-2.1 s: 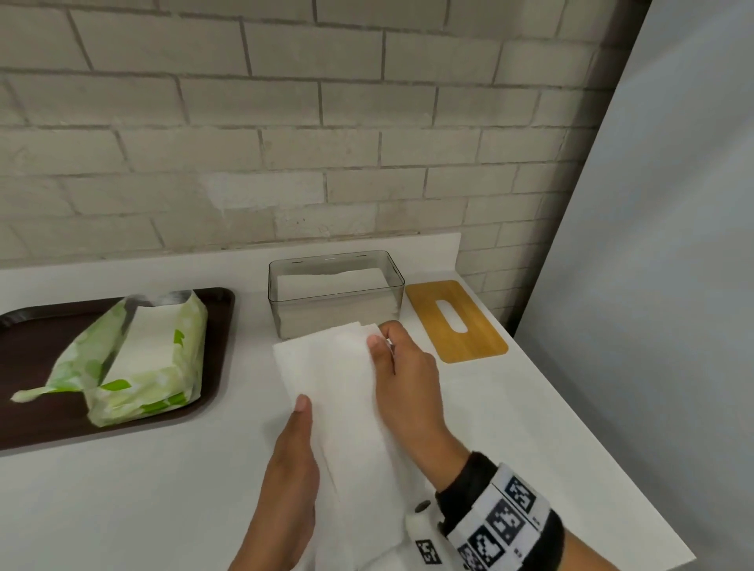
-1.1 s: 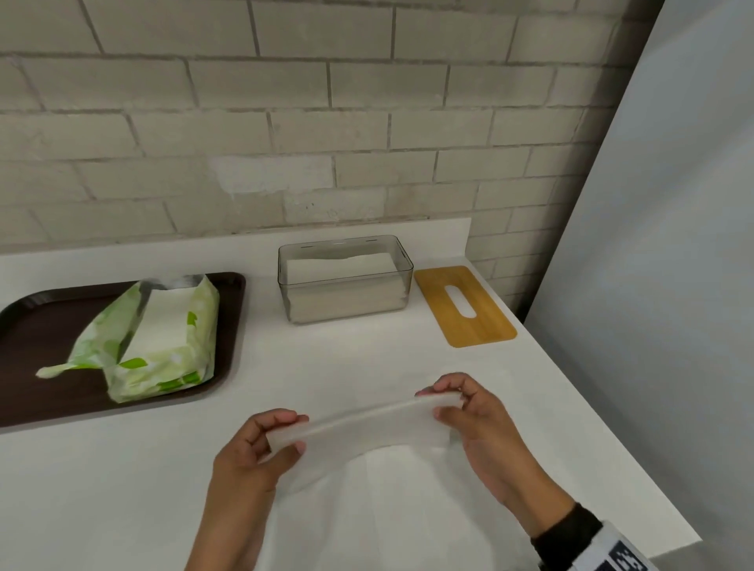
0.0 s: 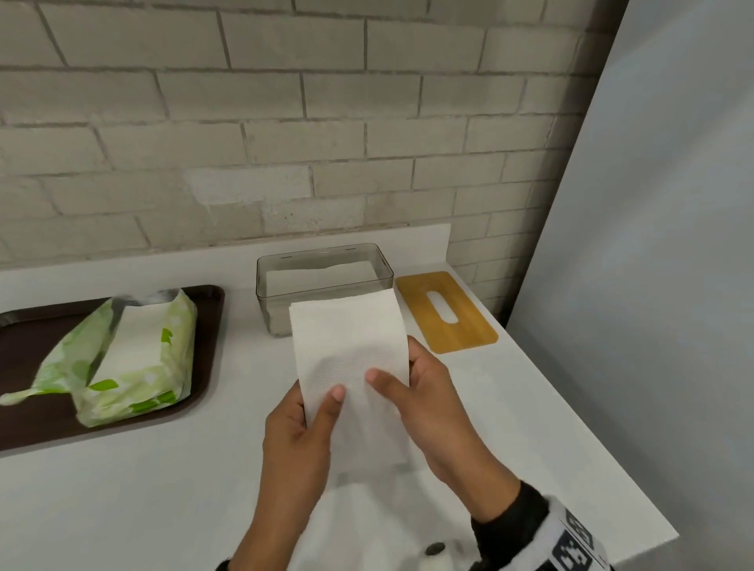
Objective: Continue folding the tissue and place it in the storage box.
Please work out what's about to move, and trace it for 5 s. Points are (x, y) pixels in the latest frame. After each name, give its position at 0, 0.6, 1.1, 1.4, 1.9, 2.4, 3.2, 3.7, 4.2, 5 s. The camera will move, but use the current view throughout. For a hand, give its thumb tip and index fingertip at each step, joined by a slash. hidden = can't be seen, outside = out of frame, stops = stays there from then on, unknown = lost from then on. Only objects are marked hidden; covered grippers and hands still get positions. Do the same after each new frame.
stack of folded white tissues: (353, 377) (364, 390) (353, 393) (341, 407) (344, 420) (344, 438) (373, 437) (342, 389) (323, 428) (346, 461)
single folded white tissue: (501, 424) (501, 424) (485, 446) (471, 420) (474, 354) (409, 391) (430, 390) hidden hidden hidden
left hand: (340, 382)/(349, 369) (357, 402)/(352, 376) (345, 373)/(340, 372) (335, 385)/(333, 393) (326, 376)/(335, 382) (339, 376)/(360, 369) (359, 397)/(373, 380) (334, 388)/(328, 369) (293, 392)/(269, 378) (280, 470)/(279, 455)
right hand: (364, 363)/(366, 337) (366, 408)/(381, 363) (480, 429)/(504, 390) (488, 394)/(500, 381) (500, 313)/(501, 330) (414, 316)/(425, 341) (459, 297)/(449, 310) (360, 366)/(356, 340) (362, 444)/(354, 425) (399, 435)/(391, 413)

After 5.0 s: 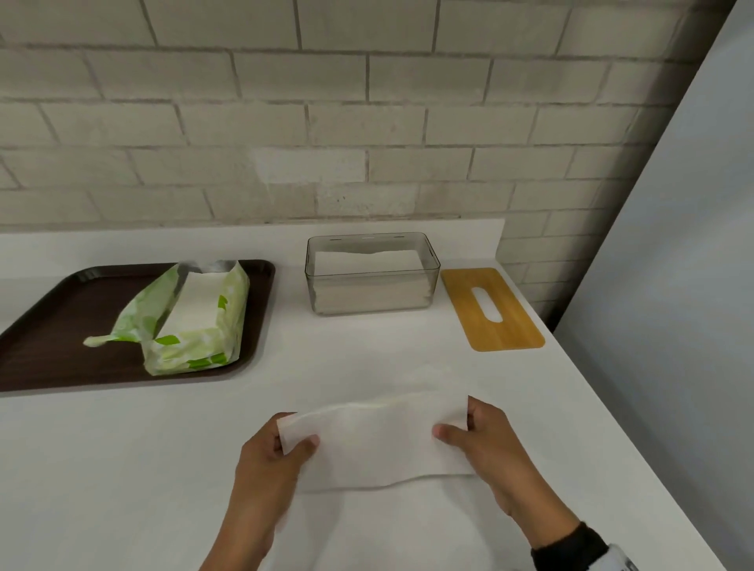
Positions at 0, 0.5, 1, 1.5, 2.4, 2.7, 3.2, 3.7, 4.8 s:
stack of folded white tissues: (377, 441) (380, 408) (374, 395) (323, 362) (339, 410) (356, 424) (309, 411) (315, 415) (338, 421)
single folded white tissue: hidden hidden hidden (430, 457) (435, 373) (364, 419) hidden hidden hidden
single folded white tissue: hidden hidden hidden hidden hidden hidden (426, 457) (414, 387) hidden
left hand: (315, 440)/(316, 426) (376, 393)/(371, 380) (363, 412)/(357, 375) (314, 352)/(301, 326) (313, 357)/(339, 358) (313, 353)/(364, 369) (301, 386)/(315, 377) (301, 387)/(315, 378) (322, 389)/(329, 375)
right hand: (432, 425)/(426, 403) (390, 362)/(408, 304) (387, 391)/(390, 352) (437, 438)/(422, 429) (455, 296)/(440, 311) (389, 341)/(386, 363) (419, 421)/(437, 393) (419, 341)/(406, 344) (475, 416)/(478, 375)

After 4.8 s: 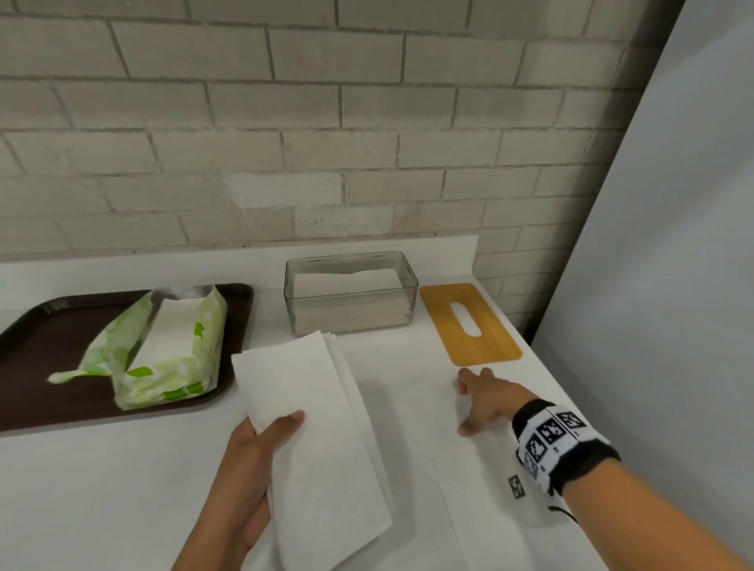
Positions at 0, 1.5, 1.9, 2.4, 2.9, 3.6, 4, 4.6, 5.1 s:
stack of folded white tissues: (320, 447) (268, 401) (275, 410) (316, 421) (360, 403) (372, 426) (359, 405) (344, 382) (323, 399)
single folded white tissue: hidden (435, 439) (396, 394) (328, 420) hidden hidden hidden hidden hidden
left hand: (302, 415)/(310, 400) (251, 380)/(260, 366) (253, 384)/(266, 370) (263, 364)/(311, 364) (308, 398)/(276, 377) (321, 453)/(319, 420) (333, 450)/(329, 431) (338, 390)/(321, 359) (285, 384)/(262, 362)
right hand: (459, 432)/(460, 390) (427, 393)/(442, 369) (387, 383)/(389, 370) (321, 355)/(337, 365) (415, 418)/(415, 402) (428, 446)/(412, 399) (392, 363)/(399, 347) (333, 390)/(367, 346) (385, 443)/(386, 434)

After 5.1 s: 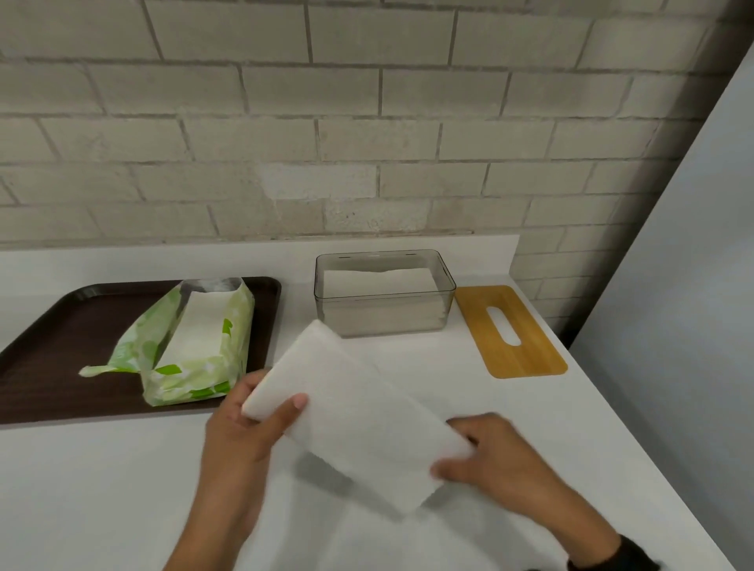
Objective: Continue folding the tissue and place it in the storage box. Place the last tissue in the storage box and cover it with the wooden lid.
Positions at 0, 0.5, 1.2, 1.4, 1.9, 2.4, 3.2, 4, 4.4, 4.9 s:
stack of folded white tissues: (359, 418) (385, 433) (377, 416) (376, 301) (380, 281) (389, 283) (376, 449) stops
clear plastic storage box: (384, 292) (384, 292) (384, 292) (384, 292) (384, 292) (384, 292) (387, 453) stops
left hand: (322, 404)/(296, 374) (310, 447)/(318, 421) (310, 420)/(293, 397) (320, 309)/(310, 301) (335, 283)/(344, 277) (335, 275)/(340, 255) (281, 433)/(296, 413) (323, 492)/(332, 396) (307, 463)/(322, 401) (211, 324)/(199, 320)
right hand: (425, 469)/(428, 460) (457, 432)/(456, 412) (444, 413)/(446, 385) (441, 295)/(441, 283) (431, 271)/(422, 271) (440, 274)/(429, 266) (489, 425)/(456, 378) (448, 471)/(419, 396) (425, 453)/(398, 397) (453, 438)/(428, 390)

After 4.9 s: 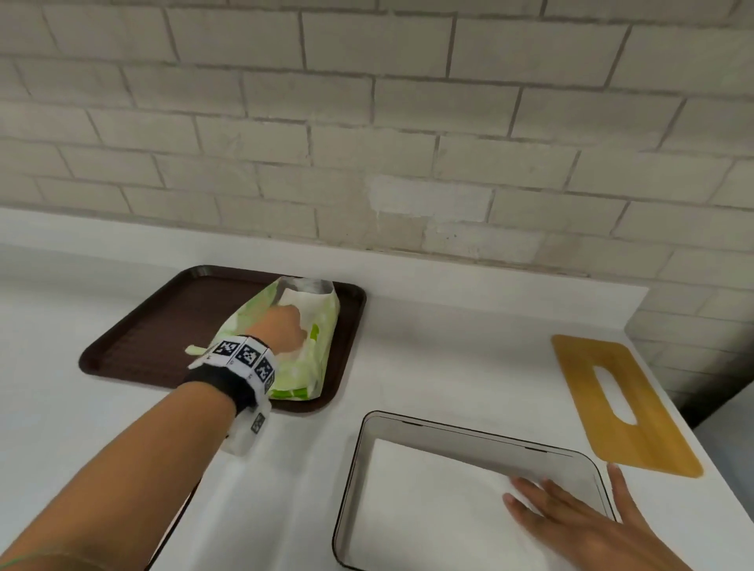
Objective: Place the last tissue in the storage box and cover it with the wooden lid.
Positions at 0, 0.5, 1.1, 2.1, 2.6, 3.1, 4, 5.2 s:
thick stack of white tissues: (297, 313) (309, 308) (297, 301) (432, 336) (489, 367) (472, 521) (467, 542) (467, 542)
left hand: (300, 325)/(289, 318) (326, 329)/(300, 305) (296, 317)/(283, 312) (409, 301)/(435, 293) (390, 332)/(377, 295) (402, 489)/(406, 405) (422, 551)/(453, 444) (436, 538)/(460, 515)
right hand: (555, 535)/(525, 461) (522, 528)/(488, 459) (511, 531)/(498, 460) (436, 351)/(459, 307) (580, 388)/(568, 355) (546, 508)/(554, 460) (533, 564)/(499, 458) outside/(497, 475)

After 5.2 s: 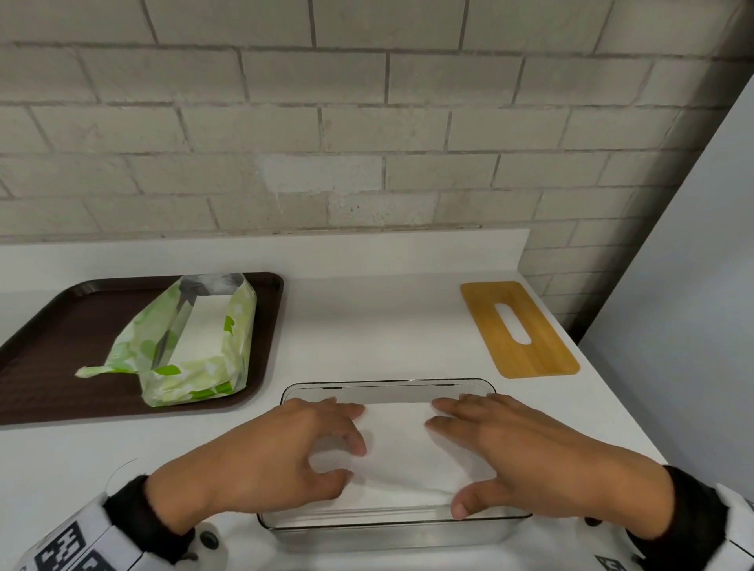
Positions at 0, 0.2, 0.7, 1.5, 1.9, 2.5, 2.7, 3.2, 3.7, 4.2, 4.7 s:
thin white tissue sheet: (397, 453) (397, 453) (394, 453) (403, 456) (403, 459) (411, 459) (409, 466) (392, 436) (402, 448) (410, 417) (409, 414)
left hand: (361, 475)/(380, 450) (363, 485)/(371, 468) (356, 471)/(354, 465) (362, 486)/(362, 463) (351, 508)/(355, 475) (356, 456)/(350, 463) (354, 477)/(340, 470) (342, 462)/(362, 432) (282, 468)/(368, 443) (351, 444)/(369, 442) (363, 427)/(365, 408)
right hand: (439, 503)/(411, 409) (437, 498)/(410, 412) (429, 446)/(428, 444) (451, 484)/(445, 457) (465, 498)/(443, 457) (465, 467)/(475, 463) (468, 480)/(494, 456) (461, 420)/(489, 424) (459, 470)/(432, 409) (474, 406)/(473, 404) (469, 324)/(496, 321)

